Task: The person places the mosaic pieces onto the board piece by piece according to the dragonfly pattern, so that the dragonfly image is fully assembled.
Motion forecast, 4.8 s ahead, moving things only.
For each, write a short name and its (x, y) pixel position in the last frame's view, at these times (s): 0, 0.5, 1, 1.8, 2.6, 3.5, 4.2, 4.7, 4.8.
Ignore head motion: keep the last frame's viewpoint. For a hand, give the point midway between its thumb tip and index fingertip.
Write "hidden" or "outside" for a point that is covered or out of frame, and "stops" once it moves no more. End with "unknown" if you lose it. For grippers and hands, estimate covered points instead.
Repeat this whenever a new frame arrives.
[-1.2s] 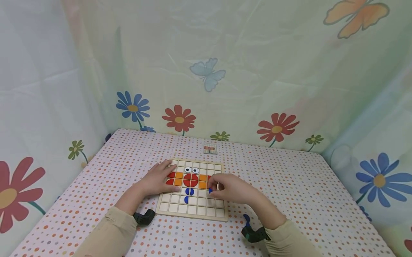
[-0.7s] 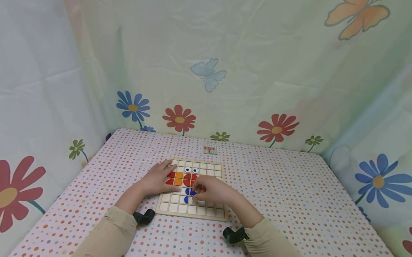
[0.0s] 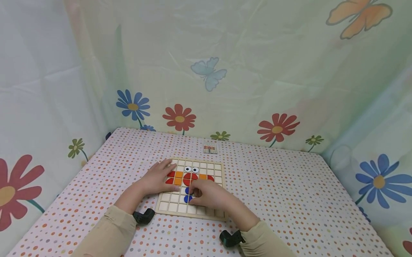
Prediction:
blue semicircle mosaic piece: (248, 226) (248, 226) (248, 226) (248, 226) (245, 214) (237, 202) (209, 196) (191, 200) (188, 201)
right hand: (199, 199) (201, 198) (203, 194) (245, 202) (251, 215) (245, 203) (218, 198) (198, 202) (195, 204)

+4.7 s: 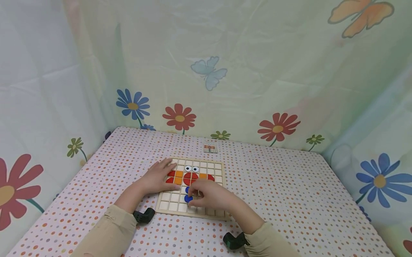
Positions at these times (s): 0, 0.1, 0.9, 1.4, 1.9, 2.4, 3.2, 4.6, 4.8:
blue semicircle mosaic piece: (192, 199) (188, 200) (184, 205) stops
blue semicircle mosaic piece: (247, 209) (247, 209) (247, 209) (247, 209) (247, 209) (247, 208) (247, 207) (214, 196) (203, 197)
right hand: (198, 202) (195, 203) (192, 207) (193, 209) (194, 207) (224, 196) (252, 207) (222, 197) (211, 198)

